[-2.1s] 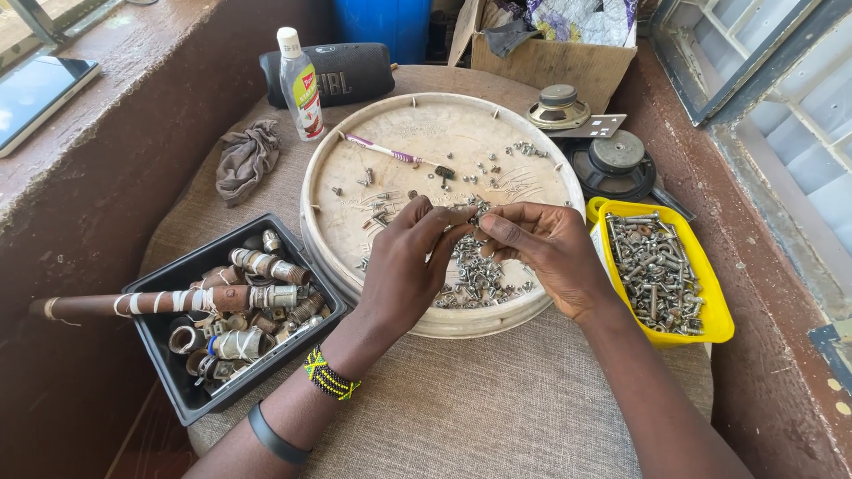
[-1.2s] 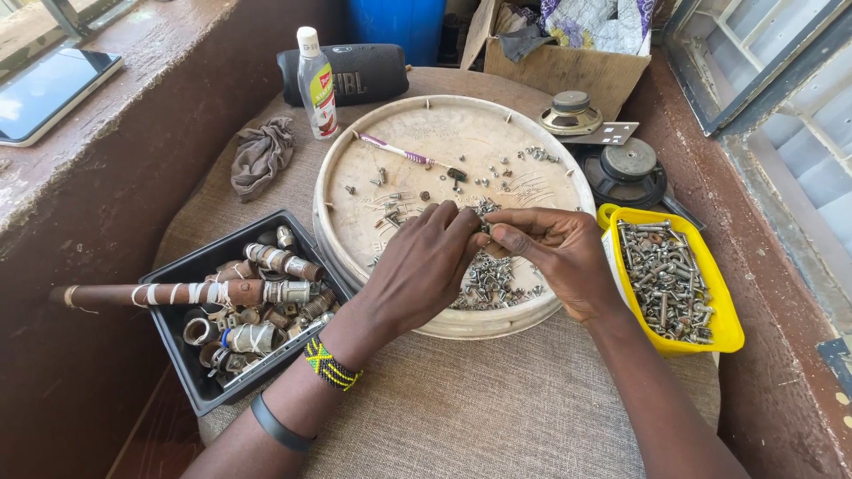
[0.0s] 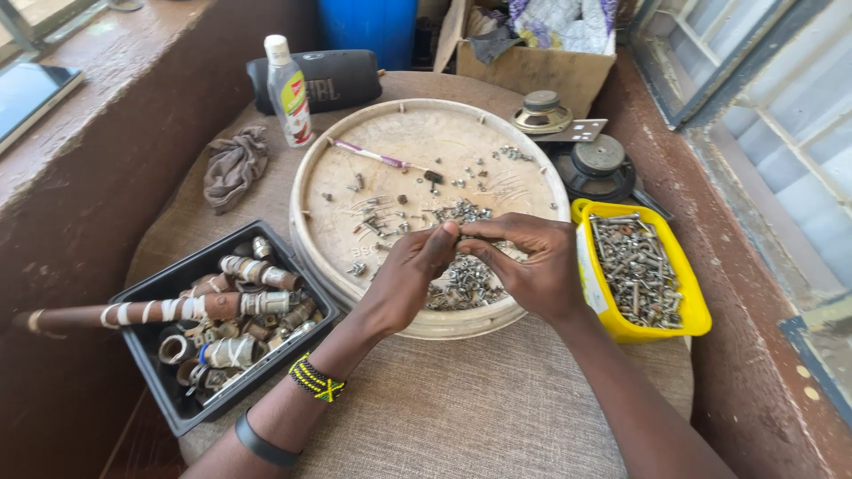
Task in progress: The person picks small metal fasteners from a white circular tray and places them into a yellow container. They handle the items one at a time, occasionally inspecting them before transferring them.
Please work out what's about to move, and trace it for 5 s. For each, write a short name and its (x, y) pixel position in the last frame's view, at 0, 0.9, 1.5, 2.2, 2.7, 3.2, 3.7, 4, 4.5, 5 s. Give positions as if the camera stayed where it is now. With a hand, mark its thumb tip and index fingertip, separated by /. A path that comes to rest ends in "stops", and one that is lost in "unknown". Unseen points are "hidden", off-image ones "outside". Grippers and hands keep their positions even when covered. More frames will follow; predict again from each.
small dark metal bolt: (459, 237) (561, 256) (561, 263) (643, 244) hidden hidden hidden hidden hidden hidden
left hand: (456, 222)/(457, 271) (455, 251)/(487, 228) (428, 259)/(467, 223) (358, 235)/(372, 223) (442, 261)/(424, 244) (431, 280)/(442, 260) (415, 272)/(437, 255) (417, 268)/(439, 254) (423, 272)/(442, 256) unknown
right hand: (462, 238)/(458, 231) (575, 274)/(559, 256) (571, 267)/(565, 257) (651, 251)/(652, 239) (459, 246)/(456, 208) (442, 245)/(431, 228) (453, 280)/(443, 248) (463, 269)/(446, 253) (471, 252)/(453, 242) (464, 261)/(457, 244)

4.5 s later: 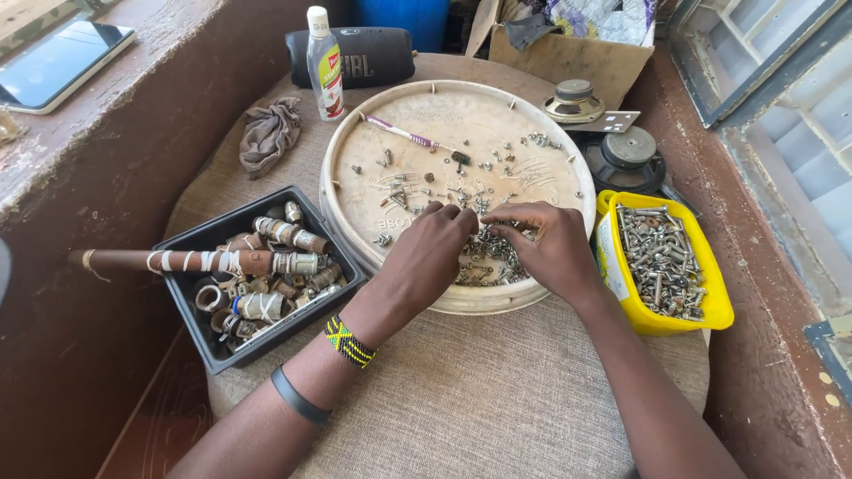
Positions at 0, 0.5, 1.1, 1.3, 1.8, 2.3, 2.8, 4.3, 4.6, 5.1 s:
small silver screw: (483, 224) (483, 228) (481, 234) (481, 234) (482, 235) (484, 236) (487, 232) (495, 211) (489, 212) (485, 214)
right hand: (497, 228)/(481, 216) (489, 237)/(484, 219) (489, 246)/(481, 228) (488, 245)/(481, 231) (490, 246)/(482, 230) (491, 247)/(482, 231) (493, 245)/(484, 229) (507, 209)/(496, 197) stops

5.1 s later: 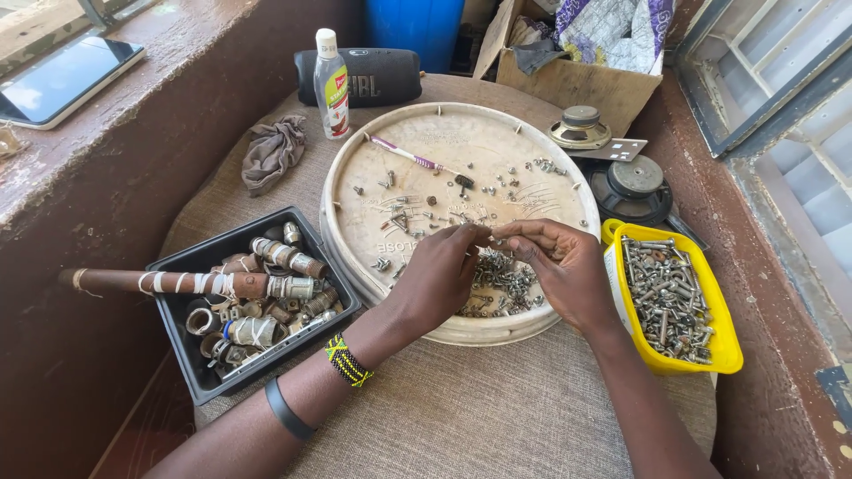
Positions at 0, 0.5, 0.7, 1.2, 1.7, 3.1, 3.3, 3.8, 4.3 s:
thin silver screw: hidden hidden hidden hidden hidden (496, 245) (500, 243) (601, 261) hidden
left hand: (472, 255)/(488, 238) (479, 262)/(492, 244) (484, 262)/(491, 242) (484, 264)/(491, 253) (482, 266)/(488, 262) (485, 239)/(488, 237) (486, 248)/(493, 238) (500, 262)/(499, 249) (483, 244)/(495, 235)
right hand: (511, 238)/(501, 227) (513, 239)/(506, 224) (510, 240)/(501, 227) (514, 242)/(512, 230) (519, 275)/(501, 250) (518, 254)/(508, 220) (520, 246)/(510, 218) (609, 263)/(615, 240) (638, 244)/(629, 224)

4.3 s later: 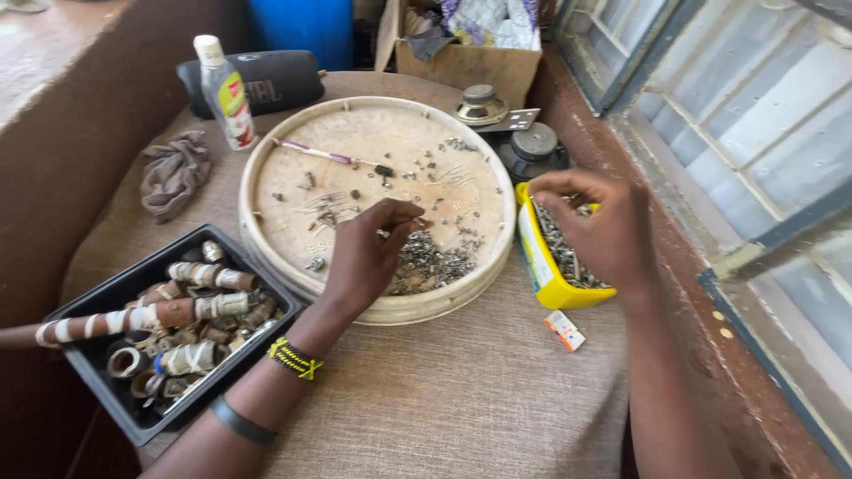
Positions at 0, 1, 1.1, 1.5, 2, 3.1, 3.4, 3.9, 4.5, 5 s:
small silver screw: (423, 222) (578, 195) (584, 194) hidden hidden hidden hidden hidden hidden hidden
small silver screw: hidden hidden hidden hidden (426, 220) (522, 173) (570, 163) hidden hidden hidden
left hand: (411, 224)/(421, 214) (427, 253)/(427, 244) (426, 249)/(426, 248) (426, 255)/(426, 239) (416, 224)/(417, 217) (419, 256)/(422, 247) (412, 251)/(424, 244) (421, 219)/(420, 206) (426, 216)/(420, 202) (434, 258)/(435, 250)
right hand: (541, 196)/(531, 180) (580, 191)/(581, 189) (584, 194)/(587, 187) (588, 192)/(582, 180) (473, 218)/(458, 207) (526, 177)/(526, 173) (572, 168)/(577, 158) (542, 179)/(533, 164) (437, 236)/(433, 232) (559, 196)/(555, 181)

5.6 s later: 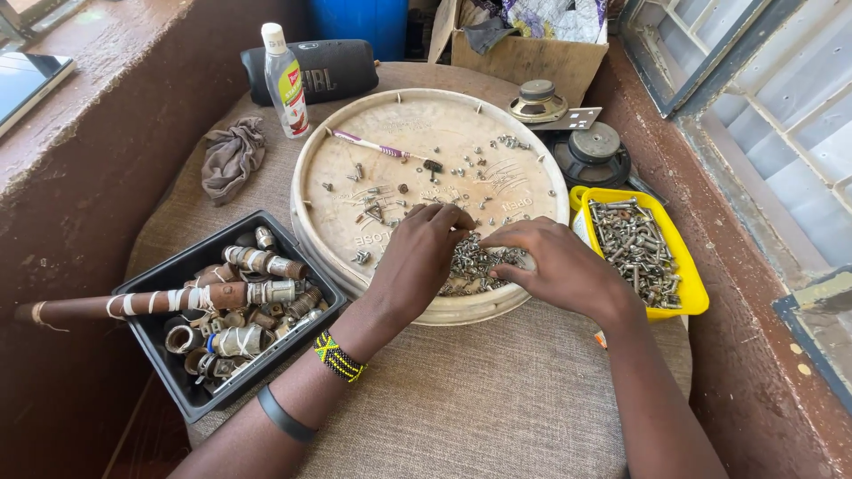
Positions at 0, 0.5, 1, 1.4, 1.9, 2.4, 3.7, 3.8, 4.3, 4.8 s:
silver screw with washer: hidden (481, 246) (526, 209) (481, 226) (484, 225) (485, 221) hidden hidden hidden hidden
short silver screw: hidden hidden hidden hidden hidden hidden hidden (490, 226) (498, 227) (620, 181)
left hand: (469, 229)/(469, 231) (457, 229)/(467, 222) (464, 227)/(467, 224) (478, 231)/(477, 217) (477, 224)/(476, 220) (479, 223)/(478, 211) (480, 235)/(485, 226) (482, 229)/(488, 217) (495, 225)/(494, 198) (489, 269)/(483, 254)
right hand: (492, 270)/(482, 242) (498, 248)/(481, 242) (537, 210)/(531, 199) (490, 223)/(486, 211) (490, 225)/(485, 218) (491, 226)/(490, 211) (612, 213)/(605, 201) (582, 212)/(574, 199) (504, 234)/(501, 224) (625, 184)/(625, 176)

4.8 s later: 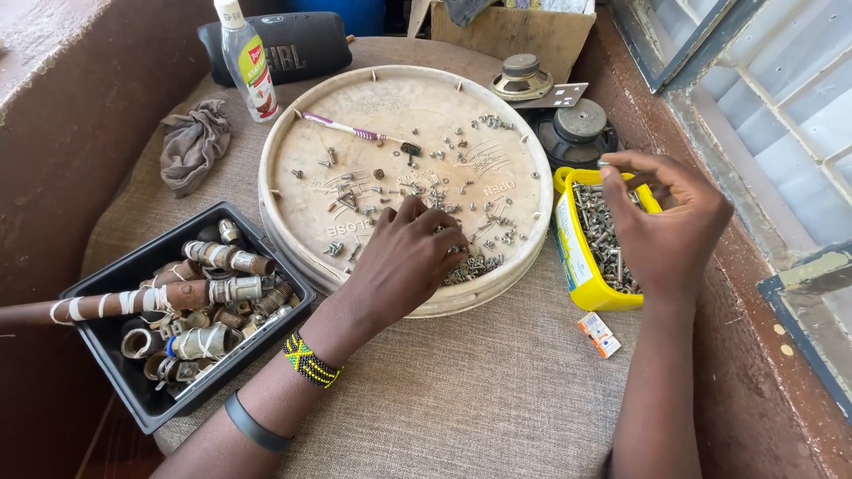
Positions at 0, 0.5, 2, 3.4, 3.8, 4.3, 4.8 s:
small silver screw: hidden hidden (451, 248) (607, 174) hidden hidden hidden
thin metal screw: hidden hidden hidden (440, 193) (433, 187) (465, 214) (494, 220)
left hand: (468, 259)/(462, 242) (464, 256)/(451, 248) (425, 202)/(428, 188) (432, 194)/(437, 192) (423, 189)/(433, 185) (459, 209)/(461, 181) (462, 217)/(460, 203)
right hand: (608, 166)/(608, 158) (610, 191)/(605, 180) (451, 254)/(447, 237) (609, 174)/(608, 163) (590, 195)/(593, 181) (483, 233)/(487, 195) (499, 212)/(514, 203)

